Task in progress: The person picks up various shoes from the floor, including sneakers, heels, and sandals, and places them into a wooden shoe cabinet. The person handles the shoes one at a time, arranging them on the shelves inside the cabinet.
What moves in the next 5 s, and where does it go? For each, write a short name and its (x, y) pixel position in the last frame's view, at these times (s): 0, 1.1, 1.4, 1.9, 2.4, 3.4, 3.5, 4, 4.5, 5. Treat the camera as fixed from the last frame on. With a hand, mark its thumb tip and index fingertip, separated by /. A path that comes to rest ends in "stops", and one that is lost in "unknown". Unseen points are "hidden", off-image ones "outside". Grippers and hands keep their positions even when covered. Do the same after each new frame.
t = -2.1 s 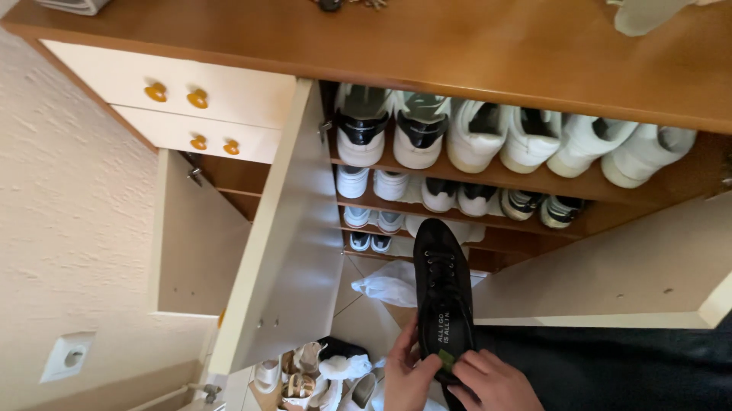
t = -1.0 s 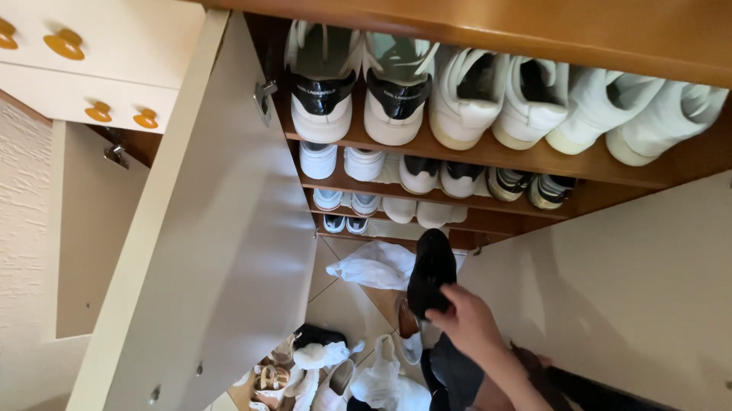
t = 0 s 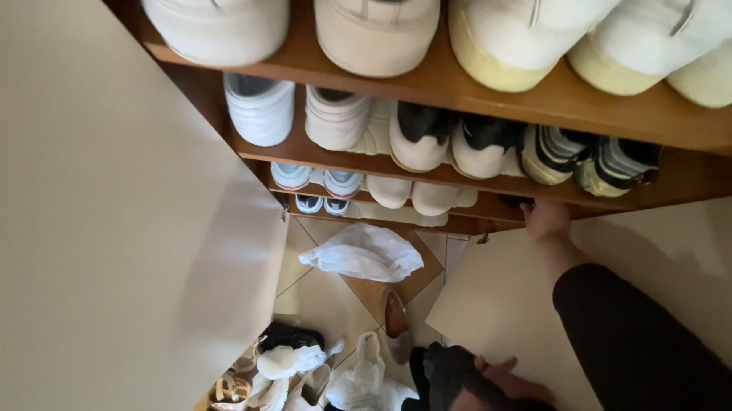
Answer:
black lace-up shoe: (517, 202) (513, 168) stops
black lace-up shoe: (292, 337) (292, 337) (292, 337) (292, 337) (292, 337) (296, 294) (293, 299) (319, 361) (307, 392) (305, 389)
crumpled white paper: (291, 361) (291, 361) (291, 361) (291, 361) (271, 333) (306, 371) (306, 371) (306, 371) hidden hidden
left hand: (475, 359)/(491, 351) (348, 386)/(342, 369) (324, 405)/(320, 387) outside/(288, 399) outside/(278, 394) outside/(274, 391) (274, 410)/(274, 390) (319, 390)/(287, 380) (319, 403)/(299, 380) (309, 401)/(294, 371)
right hand: (523, 204)/(531, 204) (429, 268)/(440, 268) (388, 267)/(396, 264) (346, 297)/(341, 289) (312, 330)/(318, 322) (341, 307)/(340, 305) (338, 313)/(337, 310) (379, 402)/(356, 374) outside outside

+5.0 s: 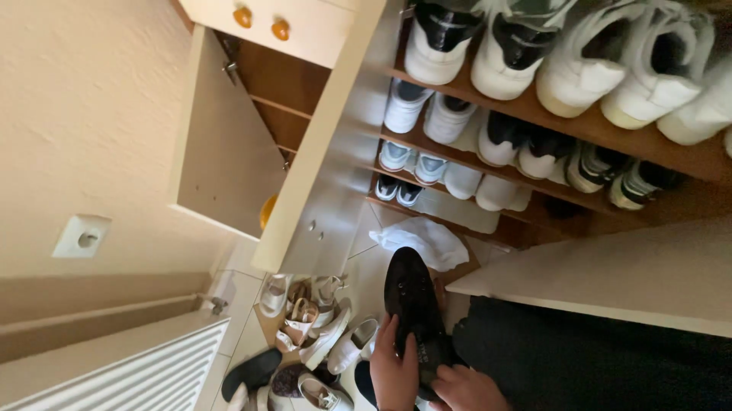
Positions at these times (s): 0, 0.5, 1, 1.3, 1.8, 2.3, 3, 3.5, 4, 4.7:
black lace-up shoe: (414, 317) (474, 265) (530, 196) (530, 194) (537, 197) (564, 192) (564, 192) (564, 192) (564, 192) hidden
left hand: (409, 337)/(396, 316) (444, 314)/(437, 295) (448, 308)/(442, 293) (448, 312)/(442, 298) (435, 316)/(430, 301) (438, 307)/(434, 294) (426, 335)/(418, 310) (386, 400)/(380, 376) outside outside
right hand: (434, 406)/(440, 395) (465, 340)/(469, 331) (502, 239)/(506, 232) (527, 218)/(531, 209) (538, 217)/(548, 198) (507, 228)/(536, 217) (471, 328)/(479, 284) (449, 409)/(442, 364) outside/(399, 401) outside

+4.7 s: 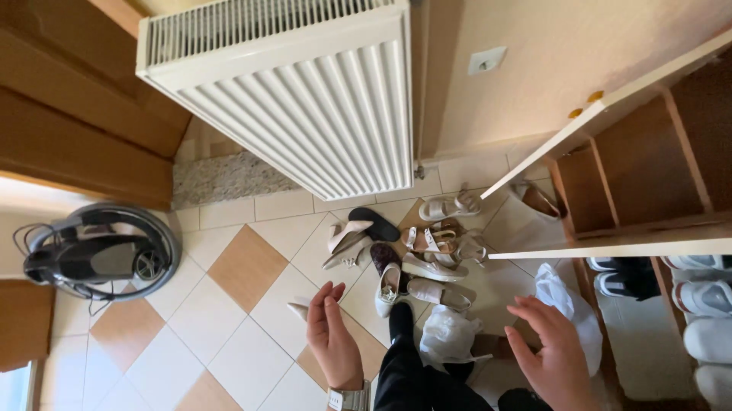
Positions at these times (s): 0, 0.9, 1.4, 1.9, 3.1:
left hand: (328, 301)/(332, 285) (309, 328)/(318, 315) (331, 335)/(341, 325) (317, 344)/(327, 334) (389, 319)/(394, 314)
right hand: (510, 330)/(508, 308) (445, 325)/(443, 310) (404, 330)/(403, 317) (388, 341)/(387, 329) (419, 335)/(421, 323)

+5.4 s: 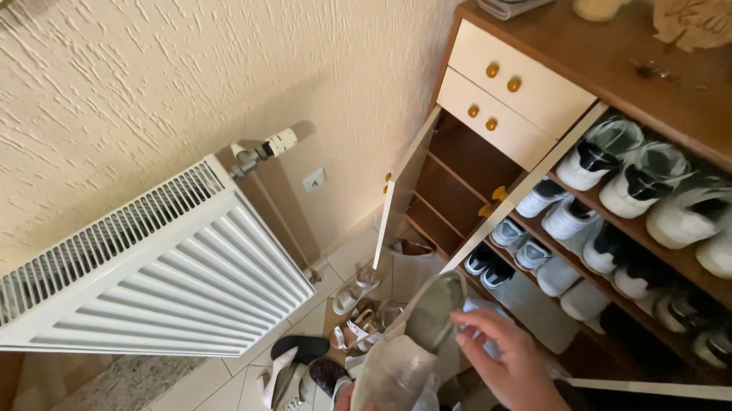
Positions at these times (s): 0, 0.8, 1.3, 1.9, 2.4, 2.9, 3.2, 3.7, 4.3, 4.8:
beige slip-on shoe: (406, 348) (414, 319) (476, 291) (491, 280) (479, 274) (441, 251) (442, 239) (450, 195) (447, 199) (451, 226)
large cream cabinet door: (520, 194) (535, 219) (589, 237) (610, 223) (571, 232) stops
left hand: (377, 393)/(368, 373) (377, 395)/(368, 381) (444, 339)/(423, 322) (459, 322)/(442, 306) (455, 323)/(444, 310) (420, 291)/(414, 280) (425, 274)/(419, 269) (440, 225)/(433, 223) (425, 221)/(423, 218) (417, 219)/(411, 235)
right hand: (460, 341)/(450, 317) (523, 252)/(523, 250) (669, 285)/(654, 287) (661, 255)/(689, 234) (498, 273)/(488, 259) (453, 258)/(453, 254) (455, 246)/(456, 235) (457, 226)/(458, 225) (486, 213)/(493, 184) (497, 265)/(490, 234)

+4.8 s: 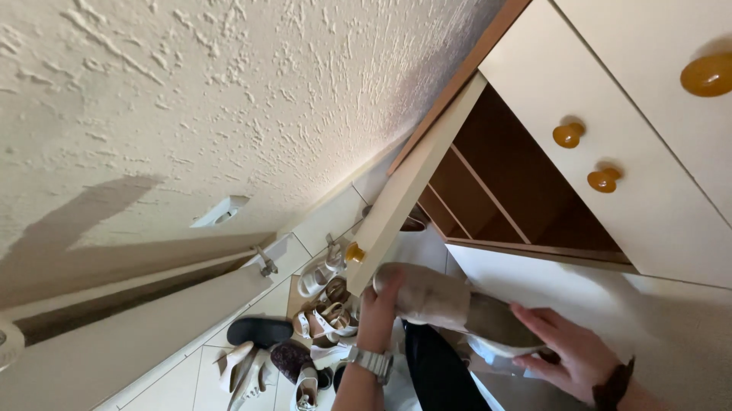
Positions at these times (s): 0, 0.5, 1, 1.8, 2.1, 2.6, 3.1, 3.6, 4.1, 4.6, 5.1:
beige slip-on shoe: (457, 308) (489, 273) (539, 212) (516, 206) stops
beige slip-on shoe: (331, 355) (331, 355) (331, 355) (331, 355) (331, 355) (331, 355) (331, 355) (331, 355) (337, 360) (342, 398) outside
left hand: (400, 276)/(388, 285) (421, 254)/(418, 245) (393, 335)/(395, 324) (339, 336)/(347, 317) (266, 397)/(278, 367) outside outside outside outside outside outside
right hand: (519, 361)/(515, 305) (483, 366)/(495, 355) (511, 236)/(527, 242) (439, 315)/(440, 293) (413, 348)/(406, 328) (385, 375)/(380, 356) outside (329, 396)/(324, 375) (331, 380)/(325, 361) outside outside

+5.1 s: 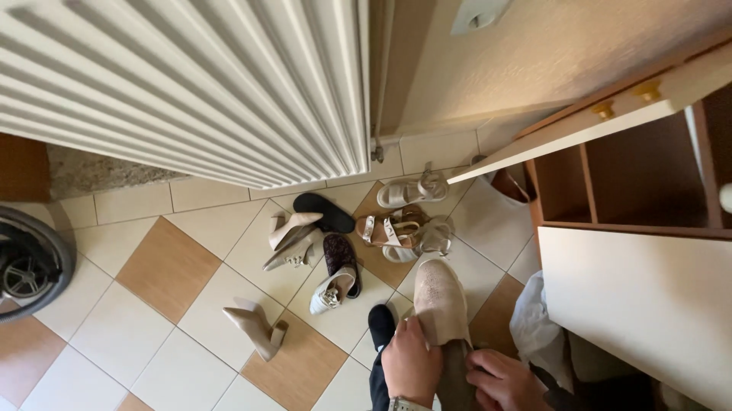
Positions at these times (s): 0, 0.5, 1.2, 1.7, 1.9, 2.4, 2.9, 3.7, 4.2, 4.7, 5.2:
beige slip-on shoe: (445, 325) (461, 334) (458, 314) (543, 302) (641, 272) outside outside outside outside outside hidden
left hand: (430, 345)/(420, 332) (439, 355)/(430, 347) (438, 323)/(428, 326) (511, 310)/(484, 309) (526, 301)/(509, 307) (592, 263)/(584, 272) (598, 247)/(590, 254) (576, 240)/(573, 247) (493, 236)/(492, 240) (399, 267)/(394, 259) (345, 315)/(339, 302)
right hand: (484, 379)/(469, 378) (488, 361)/(496, 340) outside (495, 392)/(514, 389) (564, 349)/(578, 346) (697, 211)/(712, 222) (701, 201)/(711, 207) (624, 241)/(634, 227) (576, 254)/(575, 245) (512, 264)/(510, 259) (456, 284)/(454, 280)

